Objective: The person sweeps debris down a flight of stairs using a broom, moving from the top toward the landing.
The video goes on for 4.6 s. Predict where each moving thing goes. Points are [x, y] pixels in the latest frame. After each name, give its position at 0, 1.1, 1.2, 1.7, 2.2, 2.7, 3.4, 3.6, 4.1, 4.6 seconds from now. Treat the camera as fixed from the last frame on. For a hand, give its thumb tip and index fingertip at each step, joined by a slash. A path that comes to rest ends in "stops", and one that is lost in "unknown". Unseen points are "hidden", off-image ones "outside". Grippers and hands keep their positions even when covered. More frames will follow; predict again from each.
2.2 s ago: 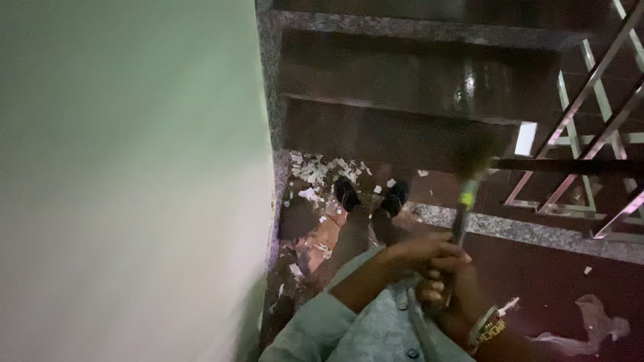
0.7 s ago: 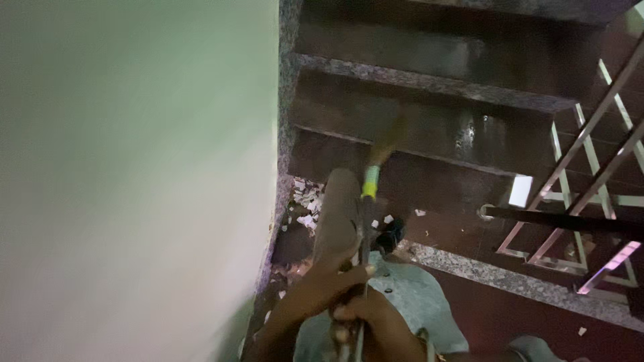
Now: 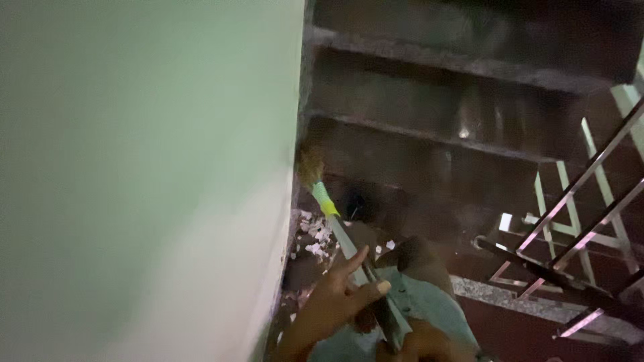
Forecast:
grass broom with yellow-banded handle: [330, 210] [344, 175] [355, 174] [443, 178] [425, 175] [598, 214] [431, 179] [506, 198] [528, 173] [422, 185]
left hand: [380, 285]/[363, 251] [389, 224]/[390, 233] [422, 203]/[422, 216] [491, 222]/[485, 238] [477, 203]/[466, 225] [591, 235]/[573, 252] [494, 214]/[469, 237] [548, 239]/[523, 246] [522, 217]/[520, 237] [456, 221]/[444, 225]
right hand: [399, 325]/[393, 320] [397, 234]/[408, 247] [416, 211]/[423, 223] [485, 232]/[492, 243] [453, 228]/[458, 240] [553, 242]/[536, 251] [472, 234]/[485, 247] [514, 242]/[506, 256] [511, 239]/[514, 245] [465, 237]/[475, 250]

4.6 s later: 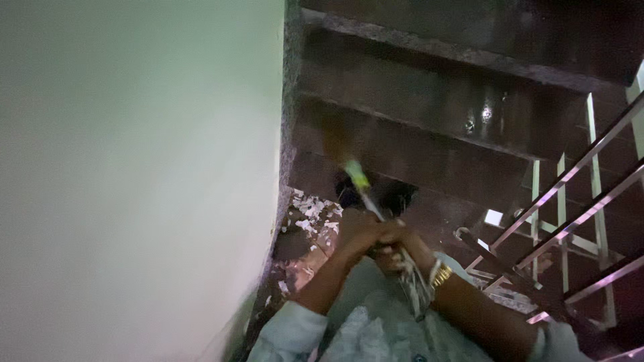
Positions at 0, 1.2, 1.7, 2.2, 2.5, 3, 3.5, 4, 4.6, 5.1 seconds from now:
grass broom with yellow-banded handle: [361, 183] [381, 141] [355, 35] outside outside outside [532, 14] outside outside outside
left hand: [390, 220]/[382, 221] [418, 199]/[391, 171] [427, 74]/[411, 96] [450, 24]/[409, 65] [458, 43]/[447, 77] [510, 40]/[491, 57] [552, 94]/[534, 115] outside/[622, 145] [643, 62]/[584, 90] outside
right hand: [387, 236]/[393, 248] [406, 223]/[413, 232] [424, 96]/[433, 106] [454, 84]/[450, 92] [476, 19]/[478, 21] outside/[540, 10] [579, 76]/[583, 98] outside [620, 85]/[633, 105] outside

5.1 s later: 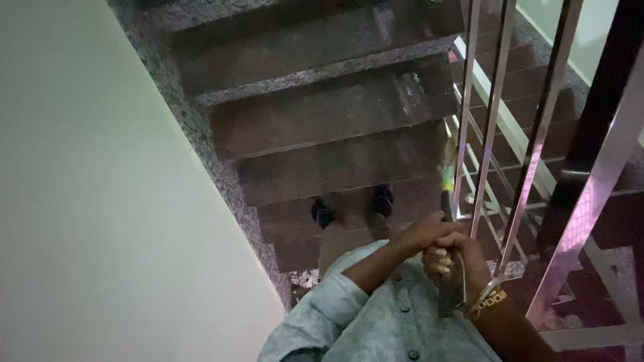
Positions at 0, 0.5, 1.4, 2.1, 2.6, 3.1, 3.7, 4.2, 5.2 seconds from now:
grass broom with yellow-banded handle: [447, 188] [352, 194] [328, 208] [384, 200] [365, 195] [428, 206] [313, 209] [200, 222] [200, 160]
left hand: [460, 225]/[458, 228] [372, 234]/[365, 228] [359, 236]/[361, 240] [398, 230]/[397, 233] [380, 238]/[378, 239] [415, 240]/[415, 242] [329, 242]/[324, 236] [234, 233]/[237, 229] [249, 187]/[238, 184]
right hand: [439, 238]/[440, 245] [356, 259]/[366, 262] [325, 280]/[331, 286] [370, 259]/[375, 263] [359, 266]/[362, 272] [383, 256]/[390, 257] [299, 292]/[307, 296] [253, 288]/[254, 297] [284, 245]/[253, 245]

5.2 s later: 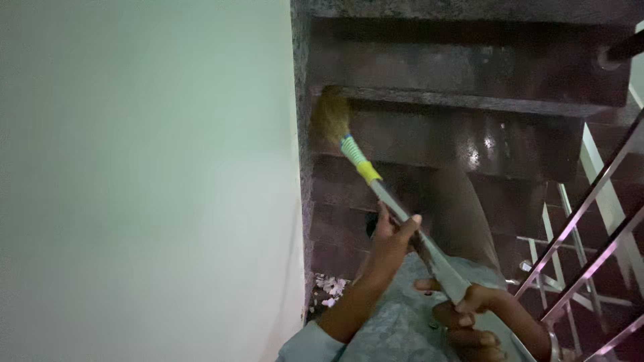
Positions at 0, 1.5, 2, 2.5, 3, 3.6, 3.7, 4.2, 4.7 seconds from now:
grass broom with yellow-banded handle: [370, 175] [347, 93] [338, 50] [400, 75] [406, 59] [604, 78] outside [594, 73] outside
left hand: [415, 220]/[381, 204] [409, 116]/[417, 123] [387, 83]/[386, 100] [435, 113]/[437, 129] [439, 102]/[441, 127] [614, 130]/[582, 143] outside/[619, 145] [616, 126]/[622, 141] outside
right hand: [467, 305]/[418, 287] [413, 126]/[423, 142] [379, 95]/[390, 112] [424, 122]/[426, 135] [426, 112]/[428, 123] [586, 135]/[580, 142] [609, 135]/[601, 141] [606, 142]/[603, 152] outside

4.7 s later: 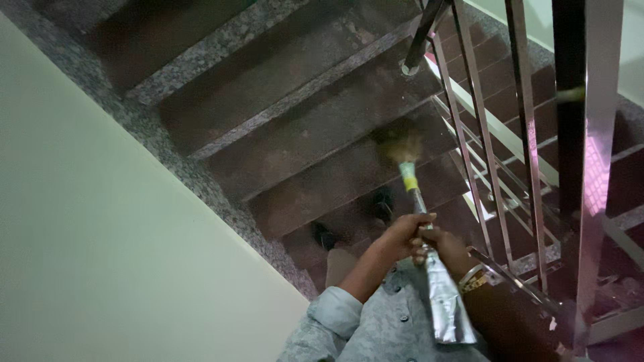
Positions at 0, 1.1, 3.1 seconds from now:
grass broom with yellow-banded handle: [411, 184] [402, 190] [244, 252]
left hand: [431, 214]/[429, 227] [410, 221]/[411, 237] [294, 204]/[304, 213]
right hand: [422, 230]/[418, 237] [394, 238]/[393, 240] [321, 261]/[308, 256]

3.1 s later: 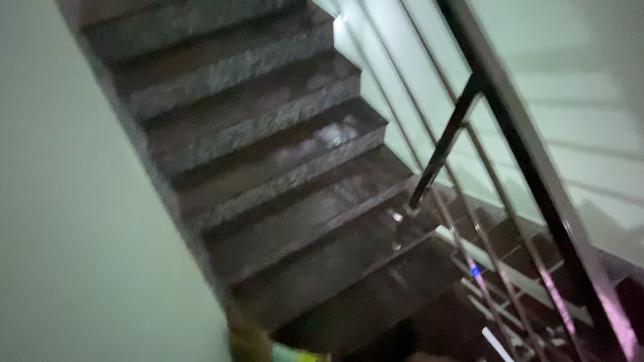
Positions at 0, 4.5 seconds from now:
grass broom with yellow-banded handle: [305, 356] [391, 276]
left hand: [348, 307]/[356, 319] [421, 266]/[424, 282]
right hand: [394, 352]/[376, 353] [410, 278]/[406, 275]

